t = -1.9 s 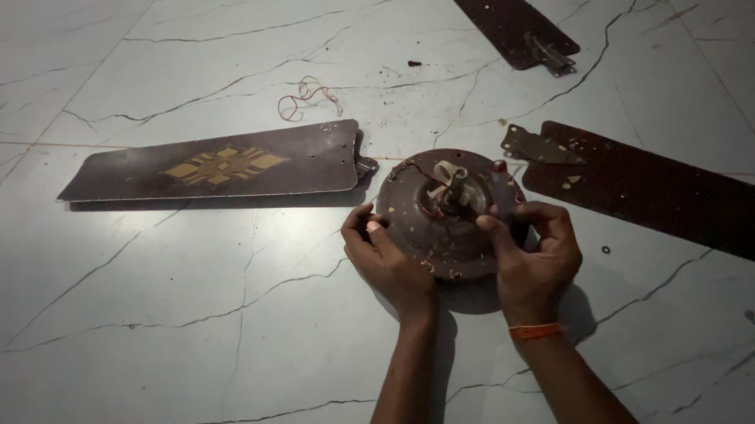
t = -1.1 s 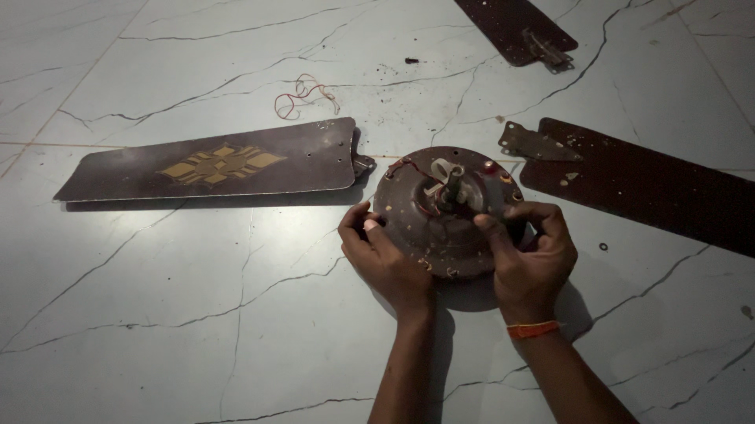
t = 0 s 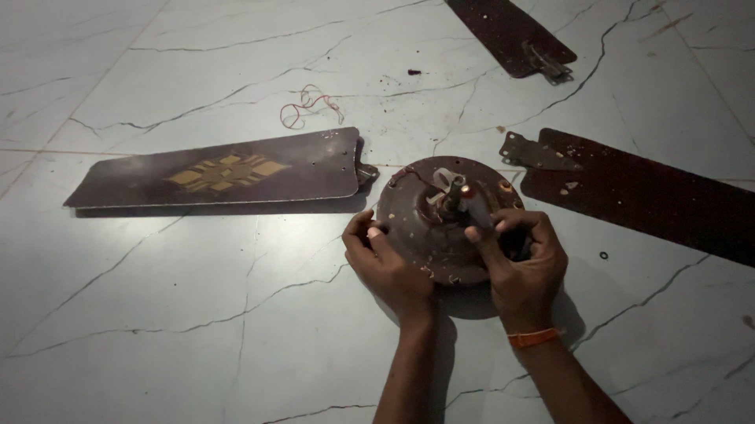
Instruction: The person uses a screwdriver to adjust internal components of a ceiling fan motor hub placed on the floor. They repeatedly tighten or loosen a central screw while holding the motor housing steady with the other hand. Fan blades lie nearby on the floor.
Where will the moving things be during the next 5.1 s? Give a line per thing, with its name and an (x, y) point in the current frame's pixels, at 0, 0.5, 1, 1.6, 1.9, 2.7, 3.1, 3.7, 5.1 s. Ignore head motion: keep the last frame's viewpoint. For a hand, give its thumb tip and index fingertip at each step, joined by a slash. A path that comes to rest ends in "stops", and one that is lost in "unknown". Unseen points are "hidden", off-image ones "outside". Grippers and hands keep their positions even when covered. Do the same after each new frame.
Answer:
clear screwdriver with red cap: (481, 217) (474, 211) (472, 221) (471, 239) (453, 245) (461, 264) (460, 214) (461, 209) (498, 212)
round brown fan motor hub: (449, 221) (448, 221) (447, 225) (448, 253) (430, 259) (441, 280) (437, 230) (444, 223) (446, 220)
left hand: (370, 230)/(370, 214) (370, 232)/(369, 215) (367, 236)/(367, 218) (390, 277)/(373, 255) (424, 296)/(398, 269) (443, 303)/(401, 272) (440, 257)/(398, 224) (438, 249)/(402, 217) (414, 251)/(389, 221)
right hand: (473, 230)/(501, 228) (483, 226)/(493, 219) (466, 235)/(493, 230) (479, 252)/(488, 255) (457, 258)/(467, 262) (459, 282)/(472, 281) (457, 234)/(468, 232) (458, 231)/(477, 215) (499, 220)/(483, 209)

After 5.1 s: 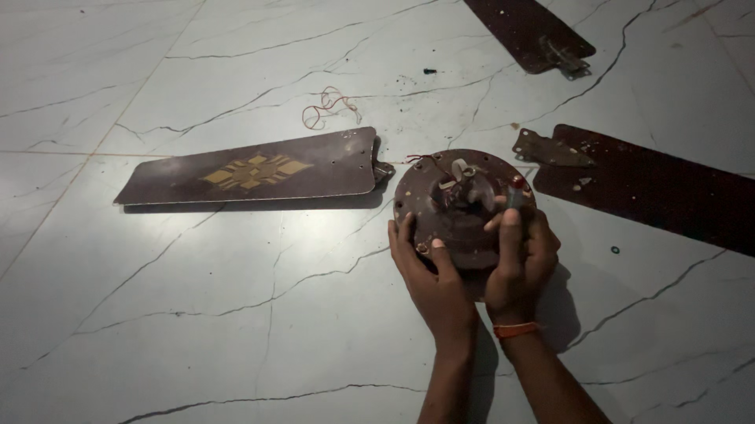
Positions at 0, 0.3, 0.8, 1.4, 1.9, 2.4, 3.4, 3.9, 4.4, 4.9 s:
clear screwdriver with red cap: (513, 205) (517, 206) (510, 202) (510, 206) (502, 205) (502, 200) (492, 198) (481, 207) (489, 201) (475, 201)
right hand: (514, 212)/(498, 202) (519, 215)/(503, 197) (496, 213)/(512, 203) (520, 214)/(501, 199) (489, 216)/(508, 204) (509, 211)/(506, 195) (490, 214)/(502, 207) (466, 214)/(492, 222) (489, 216)/(495, 219) (468, 216)/(492, 205)

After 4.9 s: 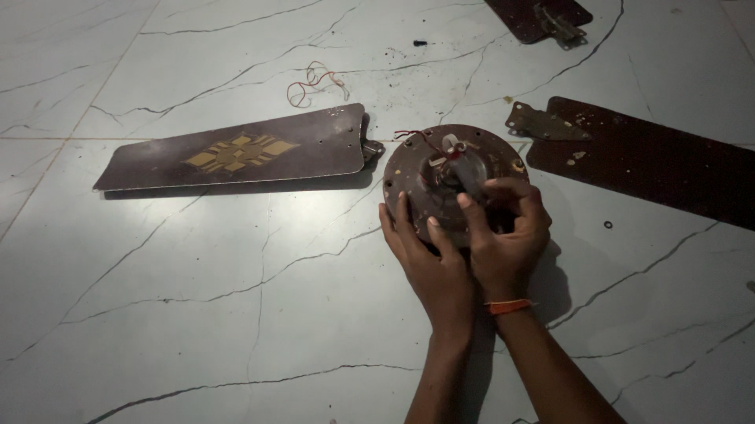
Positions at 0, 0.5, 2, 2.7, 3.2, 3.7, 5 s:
clear screwdriver with red cap: (471, 180) (501, 181) (515, 187) (526, 202) (518, 191) (501, 190) (491, 193)
right hand: (463, 196)/(488, 184) (488, 197)/(494, 176) (512, 200)/(506, 180) (509, 204)/(510, 185) (516, 197)/(497, 183) (481, 195)/(506, 188) (498, 199)/(479, 192)

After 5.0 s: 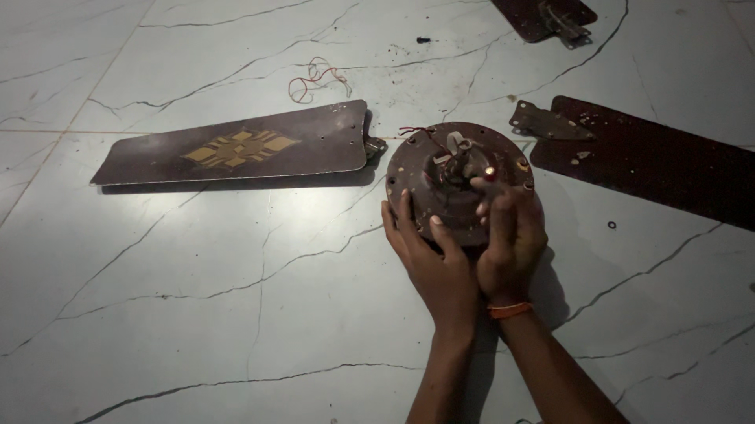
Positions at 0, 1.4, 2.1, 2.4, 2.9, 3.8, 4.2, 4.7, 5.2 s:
right hand: (503, 199)/(483, 192) (507, 206)/(501, 174) (497, 202)/(511, 177) (499, 197)/(492, 185) (491, 204)/(502, 173) (508, 198)/(489, 179) (478, 194)/(507, 181) (496, 195)/(490, 184) (479, 193)/(506, 188)

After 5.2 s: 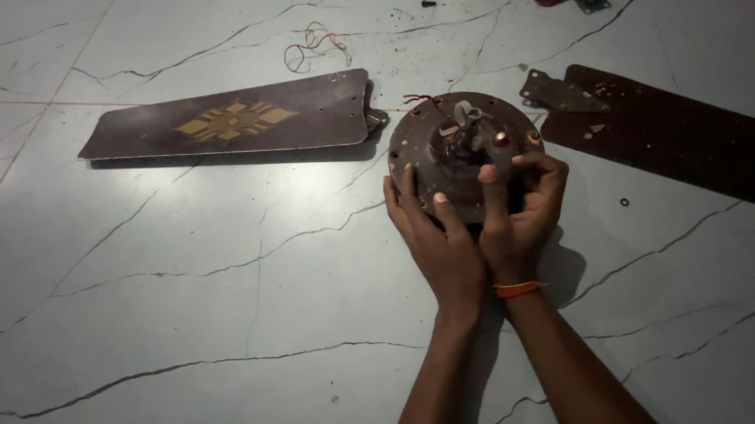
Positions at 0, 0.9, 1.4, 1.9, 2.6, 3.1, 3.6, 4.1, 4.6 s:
clear screwdriver with red cap: (504, 163) (569, 174) (586, 179) (590, 157) (565, 170) (553, 168) stops
left hand: (436, 194)/(407, 163) (415, 199)/(395, 173) (421, 198)/(398, 171) (423, 198)/(397, 172) (427, 203)/(402, 182) (434, 202)/(394, 176) stops
right hand: (487, 167)/(515, 162) (574, 178)/(562, 165) (614, 175)/(590, 163) (601, 157)/(590, 158) (575, 172)/(570, 158) (559, 171)/(547, 160) stops

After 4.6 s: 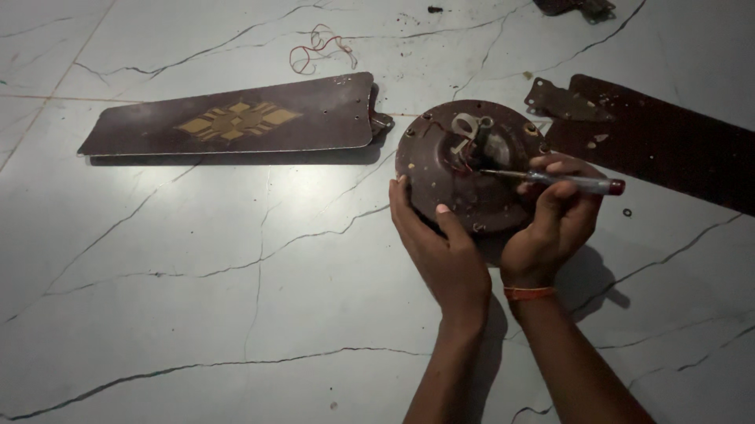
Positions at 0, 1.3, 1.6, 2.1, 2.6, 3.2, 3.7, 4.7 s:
right hand: (568, 182)/(555, 171) (545, 179)/(531, 171) (545, 178)/(536, 171) (522, 175)/(525, 171) (513, 169)/(531, 165) (530, 171)/(549, 153) (541, 169)/(559, 158) (514, 169)/(524, 166)

